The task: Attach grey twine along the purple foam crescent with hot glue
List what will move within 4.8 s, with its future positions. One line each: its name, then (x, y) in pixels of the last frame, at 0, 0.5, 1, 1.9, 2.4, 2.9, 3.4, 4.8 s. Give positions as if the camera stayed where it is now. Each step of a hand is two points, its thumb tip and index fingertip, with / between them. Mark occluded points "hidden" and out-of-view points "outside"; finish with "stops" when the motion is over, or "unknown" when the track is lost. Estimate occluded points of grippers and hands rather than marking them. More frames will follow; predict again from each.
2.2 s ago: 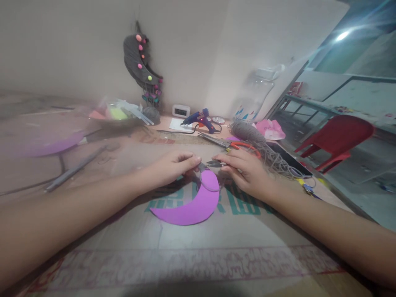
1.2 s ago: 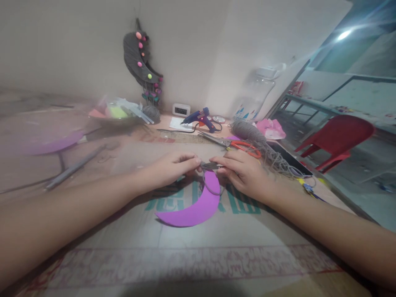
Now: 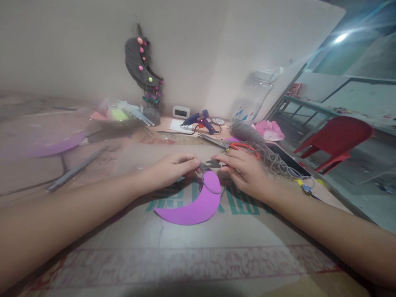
purple foam crescent: (204, 206) (204, 207) (202, 208) (202, 207) (206, 205) (203, 197) (202, 198) (204, 195)
small thread snips: (217, 163) (215, 167) (214, 167) (218, 163) (222, 151) (214, 160) (205, 152) (205, 152)
blue hot glue gun: (199, 120) (199, 120) (199, 120) (199, 120) (199, 120) (199, 120) (199, 120) (244, 126)
grey twine: (213, 192) (213, 192) (211, 193) (212, 194) (213, 191) (212, 182) stops
left hand: (202, 161)/(197, 175) (203, 162)/(198, 176) (202, 163)/(198, 176) (202, 163)/(197, 176) (202, 161)/(194, 176) (199, 155)/(192, 168) stops
right hand: (222, 167)/(212, 159) (221, 170)/(212, 163) (221, 170)/(212, 163) (223, 168)/(213, 159) (225, 156)/(215, 142) (218, 165)/(220, 161) (208, 144)/(211, 149) (233, 141)/(230, 140)

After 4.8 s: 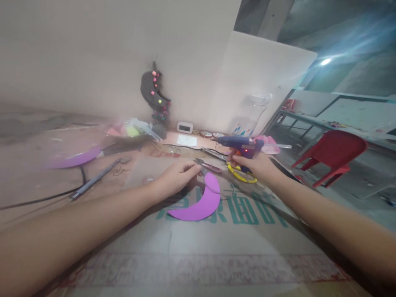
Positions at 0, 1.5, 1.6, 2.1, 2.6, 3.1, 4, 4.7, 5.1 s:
blue hot glue gun: (240, 144) (236, 176) (236, 176) (236, 176) (236, 175) (238, 174) (238, 172) (228, 136) (204, 133)
right hand: (232, 156)/(230, 155) (228, 181)/(227, 179) (228, 181)/(227, 179) (228, 182)/(228, 180) (229, 181)/(228, 179) (230, 179)/(231, 179) (230, 178)/(231, 175) (224, 143)/(224, 144) (204, 137)/(206, 138)

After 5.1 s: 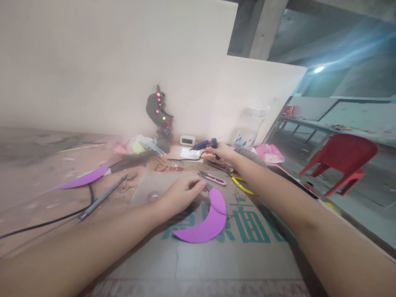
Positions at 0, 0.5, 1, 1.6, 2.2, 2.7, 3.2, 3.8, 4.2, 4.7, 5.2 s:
purple foam crescent: (213, 224) (213, 224) (214, 222) (212, 222) (212, 224) (214, 230) (215, 236) (217, 239) (218, 241) (219, 227) (221, 218)
grey twine: (220, 212) (220, 212) (222, 209) (223, 191) (221, 196) (222, 195) (221, 196) (220, 197) (219, 196) (227, 180) (223, 186)
left hand: (206, 182)/(203, 194) (207, 183)/(204, 194) (206, 182)/(203, 194) (204, 183)/(202, 195) (206, 184)/(201, 196) (206, 189)/(202, 203) (208, 192)/(203, 204) (210, 195)/(205, 208) (211, 195)/(205, 208) (209, 185)/(204, 200) (209, 183)/(209, 189)
right hand: (207, 149)/(208, 151) (220, 150)/(218, 148) (223, 178)/(225, 177) (226, 191)/(228, 194) (220, 198)/(215, 187) (223, 192)/(225, 195) (221, 193)/(224, 196) (221, 192)/(224, 195) (219, 192)/(221, 195) (231, 179)/(229, 171) (223, 191)/(231, 202)

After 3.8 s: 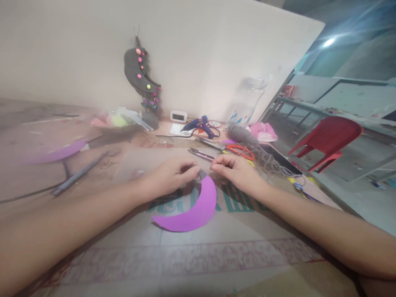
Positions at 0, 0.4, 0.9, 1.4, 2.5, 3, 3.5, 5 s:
purple foam crescent: (204, 210) (204, 211) (206, 199) (209, 191) (219, 197) (220, 195) (217, 207) (216, 179)
grey twine: (210, 172) (208, 171) (217, 154) (213, 161) (209, 164) (210, 162) (209, 167) (198, 151)
left hand: (199, 169)/(194, 182) (200, 169)/(193, 182) (198, 159)/(192, 175) (198, 157)/(198, 164) (201, 168)/(202, 172) (200, 161)/(196, 170) (201, 166)/(197, 176) (192, 150)/(191, 155)
right hand: (211, 167)/(213, 170) (209, 167)/(211, 171) (222, 153)/(221, 146) (212, 165)/(220, 177) (213, 165)/(215, 170) (214, 162)/(218, 172) (213, 168)/(207, 157) (221, 160)/(219, 167)

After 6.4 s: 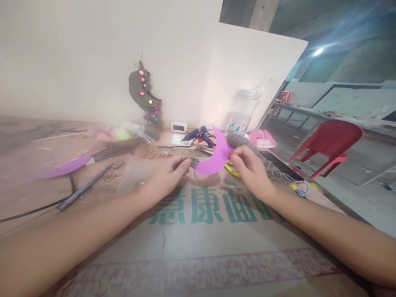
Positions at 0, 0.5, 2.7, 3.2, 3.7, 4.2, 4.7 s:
purple foam crescent: (219, 157) (212, 148) (204, 139) (205, 145) stops
grey twine: (197, 176) (223, 165) (198, 229) (203, 209) (206, 213) (207, 214) (210, 213)
left hand: (190, 161)/(185, 172) (186, 154)/(184, 168) (180, 152)/(181, 165) stops
right hand: (231, 158)/(232, 163) (233, 174)/(226, 169) (203, 193)/(185, 186) (248, 144)/(248, 143) (246, 166)/(242, 166) (241, 174)/(235, 170) (239, 140)/(243, 143)

